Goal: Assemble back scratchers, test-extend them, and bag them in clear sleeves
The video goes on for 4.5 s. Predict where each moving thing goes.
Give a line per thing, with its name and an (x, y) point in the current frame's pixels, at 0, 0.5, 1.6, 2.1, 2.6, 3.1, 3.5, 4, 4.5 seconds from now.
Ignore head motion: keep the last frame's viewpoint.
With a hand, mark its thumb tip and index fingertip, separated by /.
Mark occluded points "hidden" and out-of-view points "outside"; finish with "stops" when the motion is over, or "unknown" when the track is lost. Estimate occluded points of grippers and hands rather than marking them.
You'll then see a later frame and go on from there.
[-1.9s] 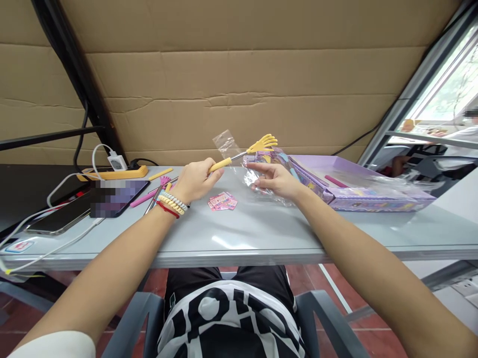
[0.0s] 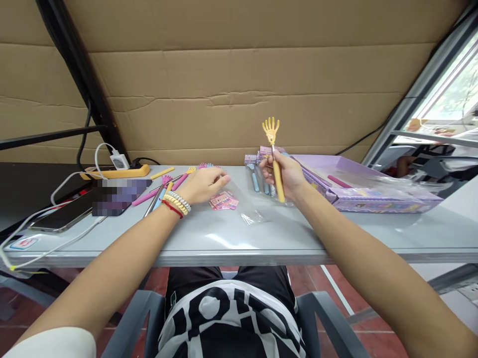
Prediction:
yellow back scratcher: (275, 161) (259, 201) (255, 183) (253, 185) (252, 189) (254, 177) (254, 182) (256, 178) (251, 183)
clear plastic sleeve: (245, 204) (245, 204) (230, 183) (220, 168) (226, 188) (227, 184) (225, 183) (224, 178) (222, 182)
left hand: (228, 177)/(225, 184) (218, 179)/(213, 185) (231, 193)/(234, 178) (223, 182)/(224, 178) (223, 187)/(233, 181) (222, 187)/(226, 177) (223, 184)/(226, 172) (226, 181)/(224, 170) (228, 185)/(226, 172)
right hand: (269, 148)/(269, 163) (264, 227)/(254, 217) (247, 186)/(251, 192) (253, 191)/(249, 197) (245, 195)/(247, 200) (249, 179)/(260, 191) (252, 182)/(262, 192) (254, 181)/(267, 190) (248, 185)/(262, 194)

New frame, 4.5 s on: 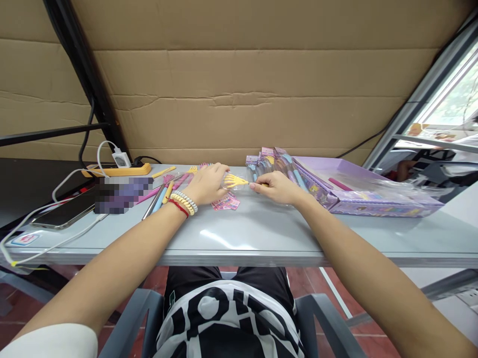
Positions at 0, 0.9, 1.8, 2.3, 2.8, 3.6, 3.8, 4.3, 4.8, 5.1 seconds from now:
yellow back scratcher: (252, 184) (234, 185) (226, 185) (234, 163) (223, 166) stops
clear plastic sleeve: (224, 182) (209, 182) (208, 182) (210, 148) (197, 153) (209, 163) (208, 162) (213, 163) (219, 166) (221, 168)
left hand: (230, 185)/(228, 173) (230, 188)/(232, 188) (231, 188)/(232, 187) (243, 180)/(233, 184) (222, 156)/(218, 164) (223, 164)/(224, 172) (227, 168)/(229, 173) (233, 175)/(231, 178) (240, 182)/(235, 189) (240, 182)/(235, 189)
right hand: (250, 186)/(264, 195) (240, 191)/(240, 177) (239, 191)/(241, 183) (248, 175)/(255, 183) (243, 188)/(244, 178) (245, 205)/(243, 181) (242, 202)/(241, 179) (241, 208)/(233, 180) (237, 204)/(237, 172) (237, 201)/(238, 170)

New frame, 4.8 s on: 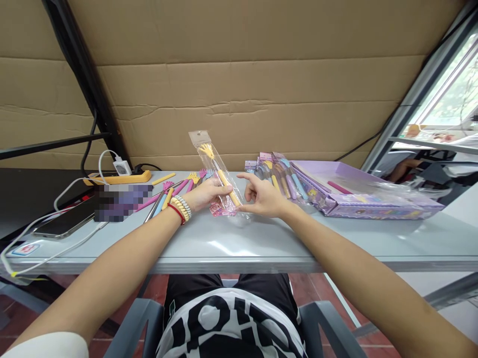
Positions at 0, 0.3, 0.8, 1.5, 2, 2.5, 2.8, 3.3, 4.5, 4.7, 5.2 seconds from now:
yellow back scratcher: (221, 176) (222, 176) (222, 175) (218, 173) (216, 171) (212, 169) (206, 167) (213, 168) (226, 174) (237, 176) (241, 175)
clear plastic sleeve: (217, 172) (219, 175) (219, 173) (214, 170) (213, 167) (208, 165) (202, 162) (208, 161) (220, 163) (236, 171) (242, 170)
left hand: (238, 188)/(233, 194) (238, 188)/(234, 195) (239, 188)/(233, 198) (235, 186)/(230, 191) (237, 187)/(231, 191) (233, 183)/(228, 187) (228, 176)/(226, 180) (235, 184)/(229, 191) (239, 205)/(237, 190) (237, 196)/(232, 184) (239, 201)/(237, 184)
right hand: (236, 209)/(236, 177) (236, 207)/(236, 176) (237, 207)/(234, 184) (238, 201)/(234, 195) (238, 202)/(235, 201) (248, 200)/(239, 203) (240, 210)/(236, 201) (239, 200)/(238, 203) (233, 203)/(246, 207) (234, 200)/(247, 206) (234, 198)/(245, 208)

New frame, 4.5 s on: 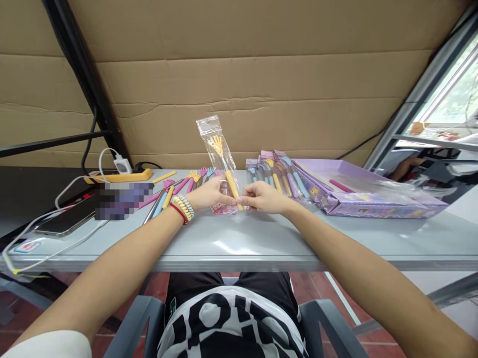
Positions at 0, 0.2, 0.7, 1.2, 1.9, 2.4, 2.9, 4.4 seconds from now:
yellow back scratcher: (227, 172) (238, 174) (242, 173) (236, 177) (240, 180) (219, 154) (221, 148) (232, 164)
clear plastic sleeve: (221, 161) (237, 169) (243, 168) (235, 172) (241, 174) (216, 143) (222, 131) (235, 152)
left hand: (240, 203)/(238, 188) (238, 195)/(233, 183) (240, 199)/(238, 182) (242, 200)/(232, 191) (247, 202)/(234, 194) (229, 183)/(225, 171) (219, 181)/(220, 169) (226, 195)/(231, 181)
right hand: (234, 201)/(247, 206) (235, 198)/(248, 205) (235, 196)/(246, 207) (238, 200)/(242, 196) (237, 201)/(244, 212) (241, 198)/(239, 196) (226, 207)/(220, 197) (260, 189)/(249, 186)

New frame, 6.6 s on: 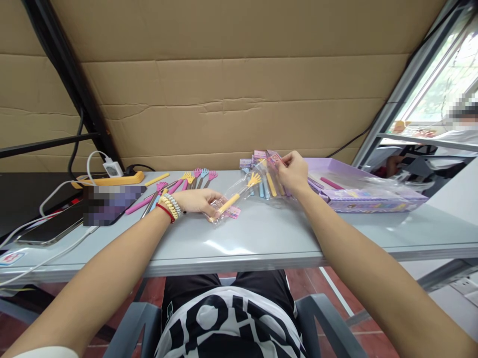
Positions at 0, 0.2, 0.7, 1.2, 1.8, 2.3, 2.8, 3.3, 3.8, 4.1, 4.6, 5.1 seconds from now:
yellow back scratcher: (237, 196) (237, 197) (237, 196) (237, 197) (237, 197) (237, 198) (238, 197) (239, 198) (239, 197) (242, 190) (226, 162) (239, 169)
clear plastic sleeve: (244, 189) (244, 190) (243, 191) (243, 192) (242, 193) (242, 194) (243, 194) (243, 194) (244, 192) (247, 185) (226, 153) (241, 159)
pink label card: (275, 158) (275, 159) (271, 163) (270, 165) (266, 170) (267, 171) (267, 173) (269, 172) (272, 168) (274, 158) (230, 116) (250, 125)
left hand: (224, 221)/(227, 215) (225, 221)/(228, 215) (223, 221)/(228, 215) (223, 221)/(228, 215) (223, 220)/(230, 216) (223, 221)/(230, 215) (224, 221)/(231, 216) (224, 221)/(232, 215) (223, 221)/(230, 215) (225, 215)/(232, 208) (229, 192)/(228, 181) (236, 201)/(234, 188)
right hand: (277, 162)/(282, 164) (277, 163)/(283, 162) (270, 169)/(279, 161) (271, 170)/(271, 174) (267, 175)/(266, 174) (268, 174)/(268, 174) (265, 168)/(267, 174) (266, 175)/(268, 176) (268, 172)/(269, 172) (267, 162)/(272, 161) (235, 205)/(228, 199) (231, 203)/(239, 210)

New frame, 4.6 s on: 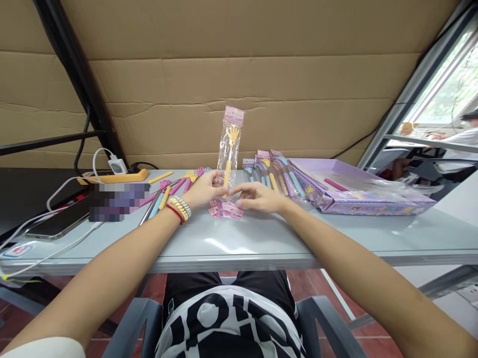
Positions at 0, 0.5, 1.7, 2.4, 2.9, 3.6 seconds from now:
yellow back scratcher: (229, 161) (242, 169) (231, 173) (280, 160) (279, 175) (275, 175)
clear plastic sleeve: (230, 152) (244, 159) (226, 167) (275, 155) (277, 172) (274, 173)
pink label card: (235, 115) (254, 124) (211, 142) (256, 134) (266, 153) (265, 154)
left hand: (232, 192)/(231, 180) (239, 201)/(237, 188) (242, 198)/(240, 200) (238, 200)/(237, 193) (235, 203)/(235, 197) (230, 204)/(231, 201)
right hand: (238, 205)/(231, 198) (233, 203)/(241, 209) (235, 203)/(254, 200) (280, 165)/(290, 172) (277, 183)/(283, 184) (272, 181)/(276, 182)

